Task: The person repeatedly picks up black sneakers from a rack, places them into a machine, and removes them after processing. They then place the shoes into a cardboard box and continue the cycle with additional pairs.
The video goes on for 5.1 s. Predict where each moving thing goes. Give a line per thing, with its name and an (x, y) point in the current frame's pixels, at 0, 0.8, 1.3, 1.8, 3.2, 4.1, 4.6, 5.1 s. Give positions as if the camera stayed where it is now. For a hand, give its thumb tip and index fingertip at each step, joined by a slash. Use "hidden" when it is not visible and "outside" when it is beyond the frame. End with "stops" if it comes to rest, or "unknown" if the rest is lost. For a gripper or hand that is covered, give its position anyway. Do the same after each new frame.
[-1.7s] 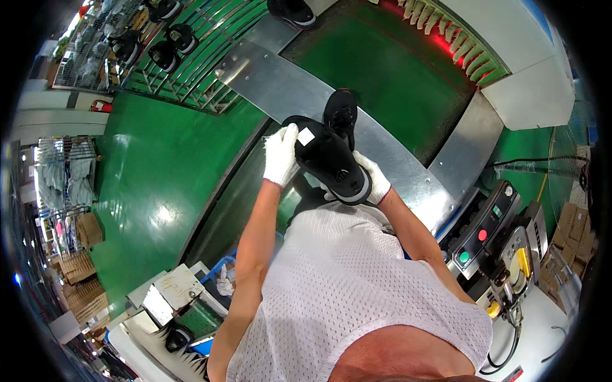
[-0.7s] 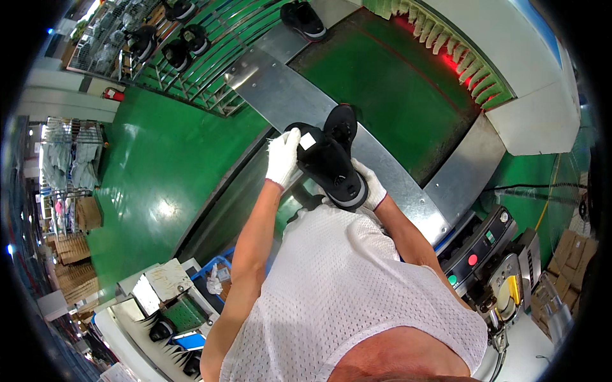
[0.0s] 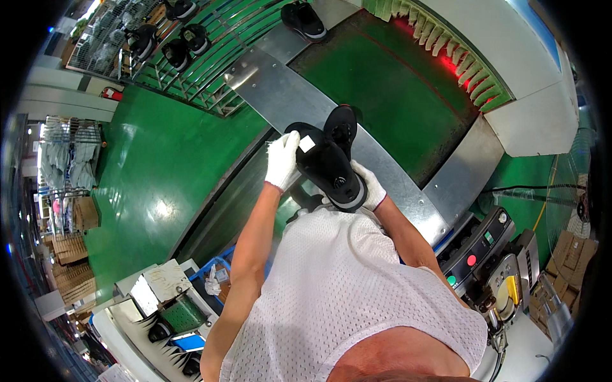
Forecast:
black sneaker: (326, 166) (380, 152) stops
black sneaker with green insole: (340, 127) (340, 127) (339, 125) (341, 129) (340, 129) (343, 135) (342, 136) (340, 139)
left hand: (296, 133)/(299, 138) (336, 158)/(338, 144) (334, 161)/(330, 148) (340, 151)/(330, 150) (317, 143)/(315, 131) (340, 137)/(339, 142) (337, 140)/(336, 139) (338, 152)/(335, 139)
right hand: (352, 162)/(332, 166) (404, 201)/(414, 196) (347, 143)/(352, 140) (347, 156)/(354, 147) (403, 109)/(401, 108) (345, 139)/(348, 136) (344, 143)/(348, 138) (341, 144)/(348, 140)

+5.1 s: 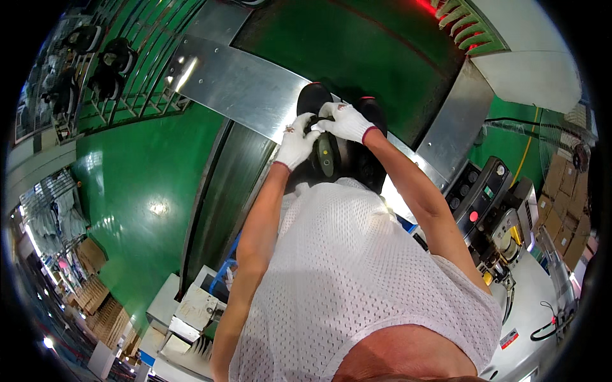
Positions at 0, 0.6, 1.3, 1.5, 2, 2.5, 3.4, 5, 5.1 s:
black sneaker: (370, 155) (370, 155) (370, 155) (376, 149) (337, 226) (228, 336) (207, 361) hidden hidden
black sneaker with green insole: (320, 134) (322, 131) (321, 126) (321, 128) (286, 240) (261, 363) (256, 344) hidden hidden
left hand: (317, 132)/(310, 116) (314, 126)/(309, 114) (323, 142)/(316, 123) (320, 130)/(317, 117) (286, 252)/(280, 246) (267, 371)/(262, 369) (247, 359)/(254, 359) (340, 232)/(359, 209) (331, 229)/(348, 206)
right hand: (320, 124)/(325, 115) (324, 122)/(331, 114) (393, 173)/(403, 162) (375, 170)/(389, 160) (372, 178)/(368, 162) (223, 324)/(210, 318) (215, 351)/(209, 346) (534, 188)/(532, 165) (536, 192)/(538, 168)

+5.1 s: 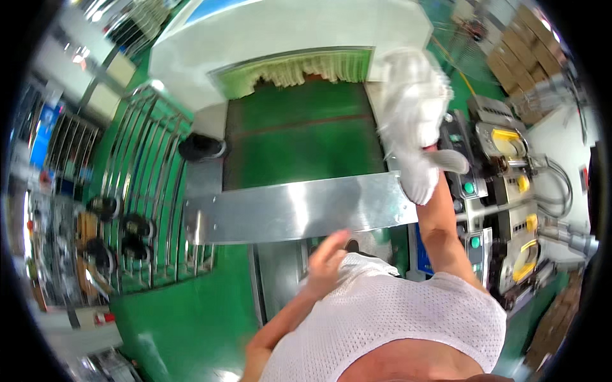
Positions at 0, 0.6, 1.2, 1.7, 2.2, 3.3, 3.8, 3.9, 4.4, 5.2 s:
black sneaker with grey and white sole: (203, 148) (203, 148) (203, 148) (203, 148) (203, 148) (203, 148) (203, 148) (203, 148) (226, 141) (394, 114)
pair of white work gloves: (413, 103) (340, 193) (373, 157) (361, 156) (355, 178) (399, 124) stops
left hand: (346, 257)/(344, 232) (342, 185)/(345, 179) (378, 142)/(376, 143) (360, 145)/(360, 149) (352, 167)/(364, 175) (327, 225)/(318, 226) (240, 182)/(222, 173) (223, 159)/(204, 152) (243, 156)/(234, 155) (390, 140)/(392, 131)
right hand: (399, 82)/(383, 75) (365, 181)/(349, 184) (395, 156)/(384, 150) (386, 173)/(388, 165) (374, 192)/(375, 178) (409, 151)/(411, 153) (428, 223)/(428, 224) (434, 251)/(433, 254) (408, 297)/(406, 301) (339, 344)/(331, 345)

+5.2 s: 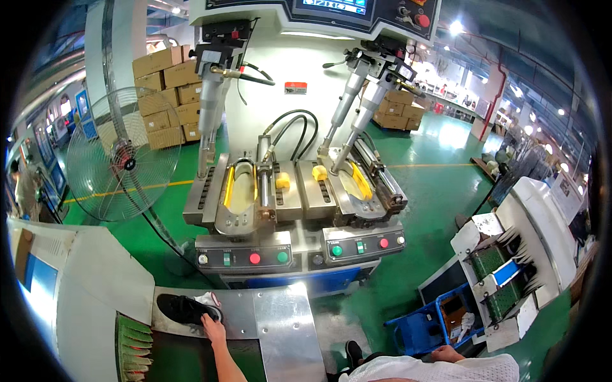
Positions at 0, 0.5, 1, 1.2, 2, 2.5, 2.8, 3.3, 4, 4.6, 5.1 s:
left hand: (216, 320)/(207, 315) (230, 348)/(214, 345) (284, 364)/(274, 368) (282, 366)/(276, 370) (301, 319)/(295, 312) (358, 299)/(357, 294) (397, 275)/(395, 272) (439, 216)/(436, 213) (433, 219)/(432, 220) (414, 192)/(415, 192) (375, 166)/(373, 167)
right hand: (430, 352)/(432, 357) (369, 194)/(365, 190) (202, 24)/(201, 2) (199, 19)/outside (312, 255)/(305, 242) (427, 290)/(425, 302) (449, 264)/(452, 276) (488, 234)/(487, 243) (490, 187)/(488, 190) (453, 108)/(452, 106) (405, 144)/(404, 146)

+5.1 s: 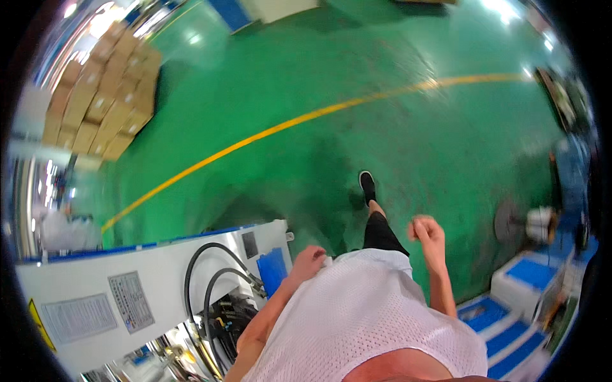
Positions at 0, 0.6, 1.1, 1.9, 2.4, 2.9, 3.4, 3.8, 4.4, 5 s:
left hand: (324, 257)/(322, 251) (302, 155)/(302, 155) (199, 132)/(202, 134) (139, 146)/(141, 147) (109, 177)/(111, 180) (96, 209)/(99, 212) (90, 232)/(92, 234) (91, 252)/(93, 253) (99, 280)/(102, 280) (108, 290)/(108, 286)
right hand: (417, 223)/(414, 225) (323, 134)/(327, 133) (228, 100)/(232, 97) (140, 137)/(142, 139) (110, 174)/(112, 175) (97, 206)/(99, 209) (89, 228)/(92, 231) (91, 247)/(94, 249) (93, 269)/(96, 269) (92, 260)/(94, 259)

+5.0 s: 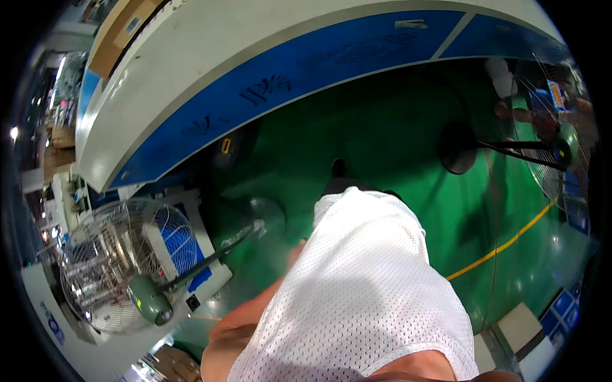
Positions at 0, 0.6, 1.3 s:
left hand: (298, 241)/(304, 248) (287, 220)/(291, 223) (291, 219)/(293, 219)
right hand: (431, 269)/(420, 271) (388, 285)/(383, 284) (403, 241)/(406, 238)

